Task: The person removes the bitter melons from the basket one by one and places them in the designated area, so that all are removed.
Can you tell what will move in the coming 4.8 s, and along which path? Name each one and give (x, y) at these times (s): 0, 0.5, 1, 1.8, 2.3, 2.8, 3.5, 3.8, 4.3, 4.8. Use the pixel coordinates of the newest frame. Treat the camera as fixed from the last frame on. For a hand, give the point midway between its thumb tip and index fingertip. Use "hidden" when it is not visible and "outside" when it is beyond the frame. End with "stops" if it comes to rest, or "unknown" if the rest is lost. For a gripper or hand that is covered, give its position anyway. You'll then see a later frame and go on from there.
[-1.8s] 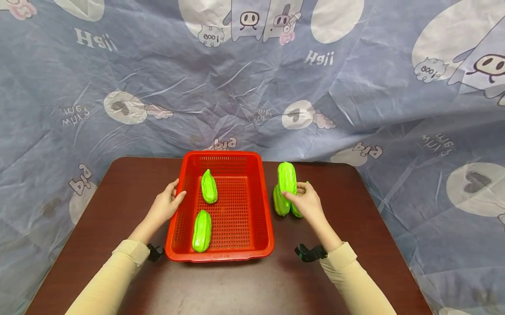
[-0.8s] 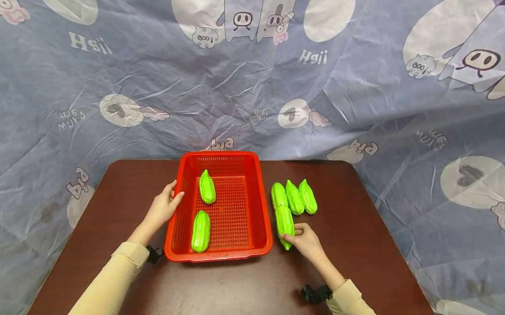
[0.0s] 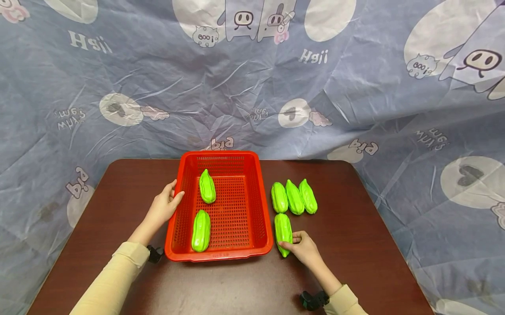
right hand: (292, 241) (292, 239) (295, 226) (261, 187) (234, 176) (221, 176) (215, 185) (213, 189) stops

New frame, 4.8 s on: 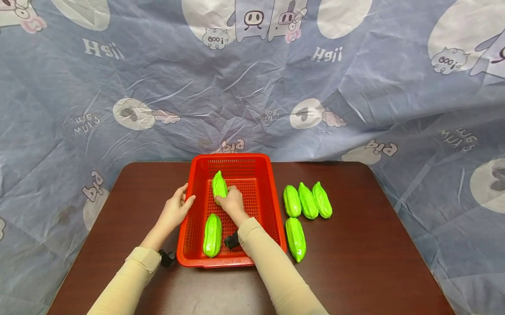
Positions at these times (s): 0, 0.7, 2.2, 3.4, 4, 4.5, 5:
green bitter melon: (219, 188) (226, 180) (281, 183) (309, 213) (313, 229) (312, 237) (311, 239)
right hand: (226, 194) (234, 184) (291, 189) (321, 220) (324, 234) (324, 241) (324, 244)

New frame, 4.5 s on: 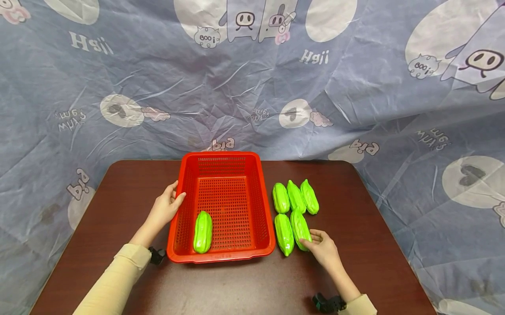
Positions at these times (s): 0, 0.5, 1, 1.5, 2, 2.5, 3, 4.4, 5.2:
right hand: (311, 235) (311, 238) (311, 240) (311, 236) (309, 219) (296, 204) (280, 196) (212, 199) (206, 203)

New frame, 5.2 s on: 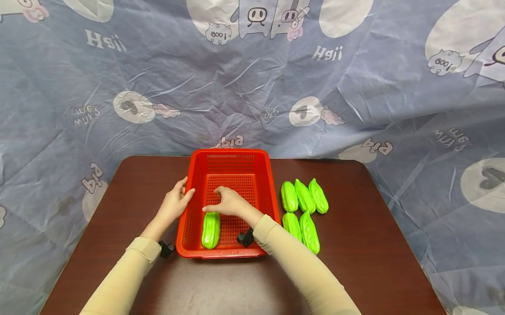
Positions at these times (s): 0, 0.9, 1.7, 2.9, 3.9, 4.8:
green bitter melon: (211, 228) (211, 228) (211, 227) (238, 188) (303, 192) (330, 223)
right hand: (215, 200) (214, 215) (215, 217) (242, 175) (308, 179) (336, 210)

